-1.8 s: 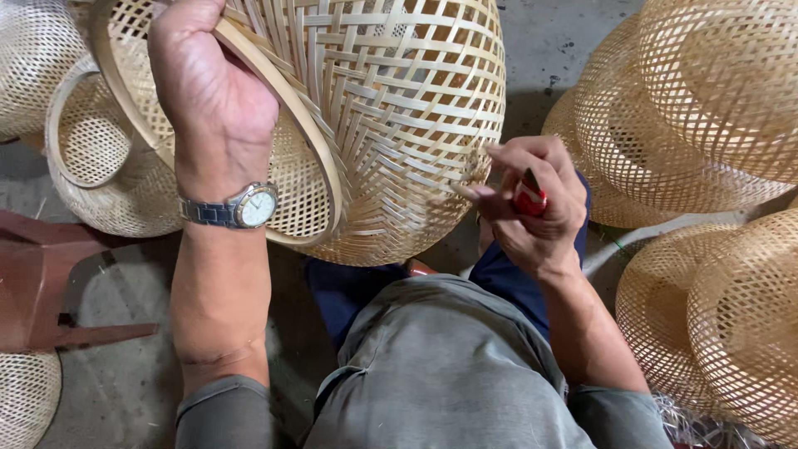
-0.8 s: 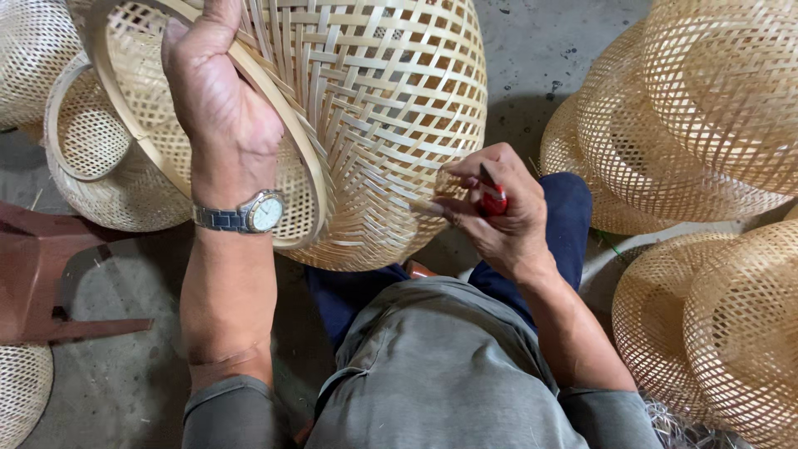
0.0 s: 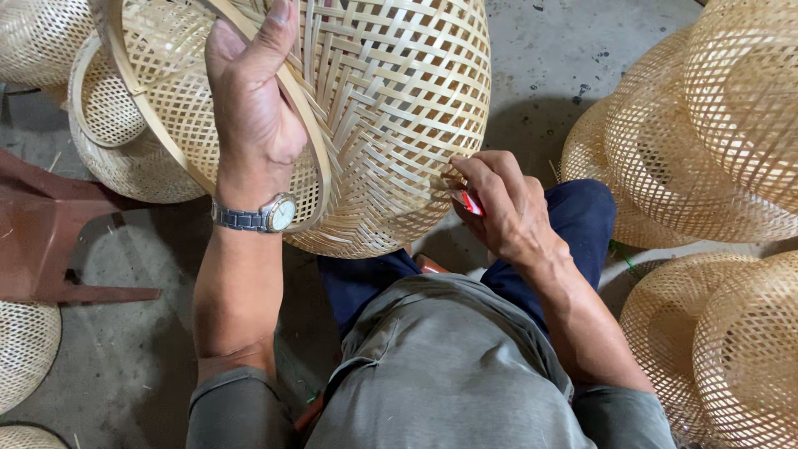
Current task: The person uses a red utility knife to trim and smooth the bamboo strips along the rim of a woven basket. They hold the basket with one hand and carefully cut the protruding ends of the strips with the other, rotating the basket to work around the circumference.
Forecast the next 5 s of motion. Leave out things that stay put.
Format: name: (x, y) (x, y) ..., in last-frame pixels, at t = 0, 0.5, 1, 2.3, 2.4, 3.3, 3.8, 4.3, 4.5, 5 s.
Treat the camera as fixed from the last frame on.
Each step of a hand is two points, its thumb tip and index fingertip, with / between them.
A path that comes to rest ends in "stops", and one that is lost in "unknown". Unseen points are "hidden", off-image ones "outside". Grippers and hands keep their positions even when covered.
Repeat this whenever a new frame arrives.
woven bamboo basket: (322, 106) (303, 108) (286, 110) (248, 118) (244, 121) (253, 128) stops
red-taped knife with long handle: (471, 202) (458, 207) (509, 135) (474, 156) (459, 151) (437, 145) (426, 140) (438, 141) (530, 205) (436, 152)
left hand: (278, 10)/outside (289, 28)/outside (362, 105)/(370, 119) (310, 51)/(287, 17) (310, 58)/(282, 23) (354, 85)/(299, 37) (359, 99)/(293, 52) (365, 109)/(316, 64) (361, 108)/(304, 60) (360, 107)/(298, 58)
right hand: (454, 195)/(459, 159) (443, 202)/(448, 168) (463, 177)/(511, 62) (470, 168)/(481, 109) (449, 167)/(466, 99) (424, 162)/(444, 93) (426, 164)/(436, 87) (420, 168)/(407, 112) (428, 162)/(418, 114) (436, 161)/(427, 110)

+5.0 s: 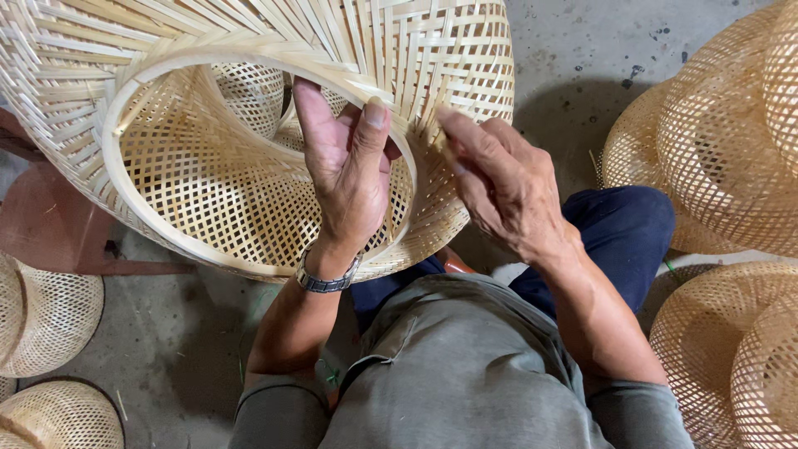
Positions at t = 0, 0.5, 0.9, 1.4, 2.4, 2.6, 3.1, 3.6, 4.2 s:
woven bamboo basket: (264, 125) (262, 118) (267, 116) (287, 120) (321, 142) (346, 146) (326, 147) (316, 140) (309, 138)
red-taped knife with long handle: (456, 157) (448, 141) (628, 176) (514, 125) (488, 149) (688, 152) (598, 203) (526, 181) (491, 183)
left hand: (374, 107)/(308, 47) (374, 114)/(329, 55) (378, 118)/(335, 54) (418, 119)/(331, 42) (413, 128)/(384, 35) (442, 142)/(427, 42) (438, 148)/(403, 55) (436, 172)/(413, 93) (433, 179)/(416, 103)
right hand: (456, 165)/(448, 112) (457, 162)/(441, 92) (479, 112)/(463, 58) (495, 147)/(501, 45) (493, 164)/(432, 130) (505, 145)/(466, 117) (555, 175)/(568, 165) (494, 154)/(498, 142) (483, 174)/(494, 139)

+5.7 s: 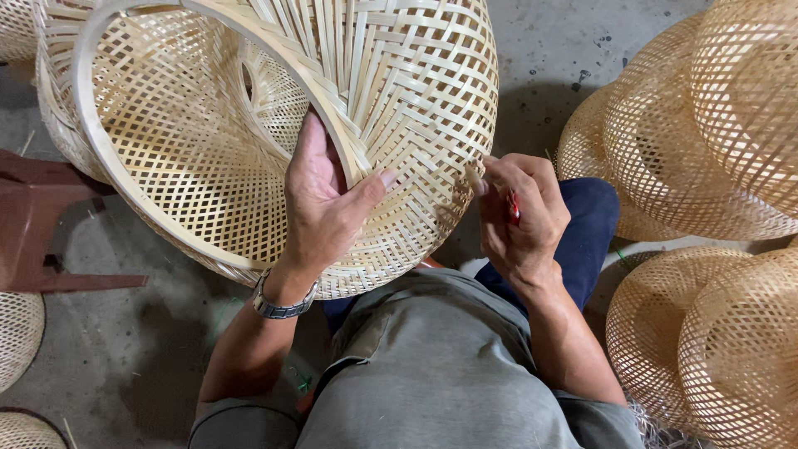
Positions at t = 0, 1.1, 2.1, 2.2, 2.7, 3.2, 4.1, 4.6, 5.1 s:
woven bamboo basket: (274, 132) (280, 149) (292, 152) (290, 153) (287, 154) (282, 142) (274, 131) (274, 132) (289, 133)
red-taped knife with long handle: (512, 207) (476, 181) (490, 184) (487, 207) (440, 217) (433, 219) (485, 201) (475, 205) (489, 198)
left hand: (386, 168)/(346, 88) (375, 160)/(355, 84) (389, 172)/(353, 86) (390, 169)/(350, 83) (388, 172)/(351, 82) (390, 163)/(352, 76) (371, 164)/(319, 69) (370, 172)/(320, 76) (385, 183)/(348, 88)
right hand: (474, 178)/(489, 157) (445, 180)/(446, 125) (436, 190)/(453, 130) (437, 197)/(446, 142) (419, 219)/(418, 161) (412, 215)/(412, 161) (445, 186)/(460, 136) (450, 183)/(452, 143) (444, 175)/(451, 152)

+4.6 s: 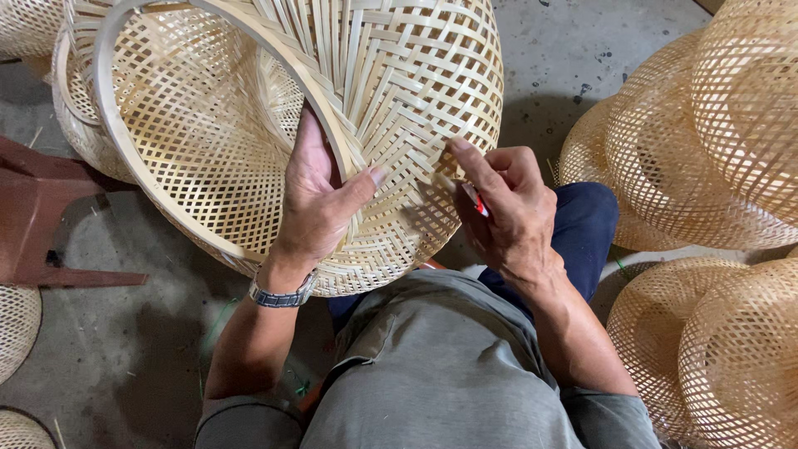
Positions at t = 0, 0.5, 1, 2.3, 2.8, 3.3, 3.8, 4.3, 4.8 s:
woven bamboo basket: (287, 131) (301, 132) (301, 133) (327, 142) (313, 122) (293, 127) (293, 124) (292, 131) (286, 132)
red-taped knife with long handle: (480, 206) (494, 199) (489, 198) (534, 147) (521, 152) (516, 137) (511, 140) (512, 141) (521, 154)
left hand: (378, 172)/(333, 78) (392, 183)/(359, 91) (395, 187)/(366, 95) (301, 27)/(354, 1) (346, 9)/outside (355, 74)/outside (378, 155)/(348, 56) (370, 169)/(338, 81) (367, 163)/(327, 75)
right hand: (456, 185)/(459, 145) (450, 176)/(458, 153) (456, 174)/(455, 159) (492, 158)/(522, 80) (476, 161)/(508, 84) (475, 150)/(499, 73) (466, 147)/(489, 78) (469, 147)/(489, 80) (486, 142)/(504, 103)

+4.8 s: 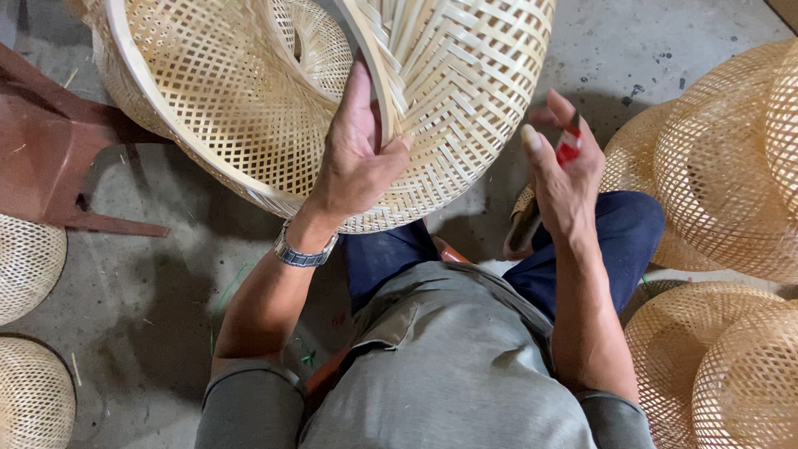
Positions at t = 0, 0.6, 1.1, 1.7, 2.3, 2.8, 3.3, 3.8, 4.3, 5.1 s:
woven bamboo basket: (324, 97) (277, 93) (279, 92) (286, 96) (282, 99) (279, 95) (281, 98) (280, 101) (290, 99) (298, 99)
red-taped knife with long handle: (565, 152) (515, 220) (496, 177) (460, 179) (488, 173) (466, 144) (466, 132) (470, 146) (468, 146) (462, 142)
left hand: (403, 141)/(376, 41) (388, 111)/(336, 25) (398, 122)/(348, 34) (401, 131)/(364, 38) (405, 139)/(363, 48) (419, 144)/(385, 62) (431, 151)/(398, 65) (423, 143)/(398, 63) (423, 140)/(410, 67) (426, 142)/(404, 66)
right hand: (530, 134)/(554, 95) (514, 190)/(499, 182) (464, 159)/(481, 138) (458, 166)/(466, 132) (470, 179)/(494, 126) (460, 164)/(485, 102) (458, 158)/(482, 96) (456, 166)/(479, 104) (456, 170)/(477, 120) (457, 172)/(471, 120)

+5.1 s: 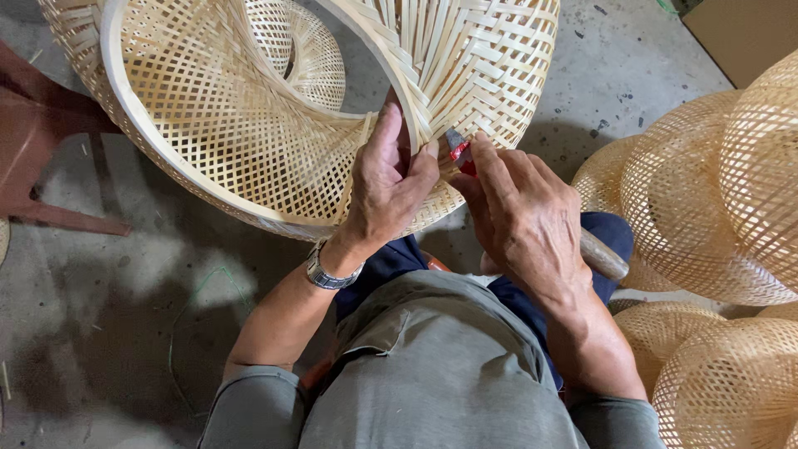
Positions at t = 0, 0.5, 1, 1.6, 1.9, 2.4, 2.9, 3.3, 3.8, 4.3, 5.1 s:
woven bamboo basket: (302, 102) (299, 99) (303, 95) (327, 93) (331, 93) (327, 91) (329, 91) (330, 99) stops
red-taped knife with long handle: (464, 155) (477, 195) (545, 178) (565, 148) (578, 169) (554, 208) (508, 226) (523, 199) (520, 185) (517, 177) (517, 166)
left hand: (425, 153)/(409, 79) (427, 144)/(414, 73) (428, 156)/(426, 103) (457, 124)/(444, 54) (455, 123)/(441, 53) (470, 143)/(450, 74) (471, 146)/(454, 74) (480, 158)/(466, 91) (491, 166)/(483, 101) (488, 171)/(491, 118) (499, 175)/(490, 114)
right hand: (456, 183)/(475, 134) (438, 203)/(461, 121) (495, 163)/(544, 99) (496, 167)/(575, 72) (554, 155)/(590, 108) (549, 215)/(558, 175) (504, 237)/(522, 193) (514, 222)/(549, 176) (510, 206)/(541, 159) (509, 204)/(539, 152) (505, 201)/(542, 143)

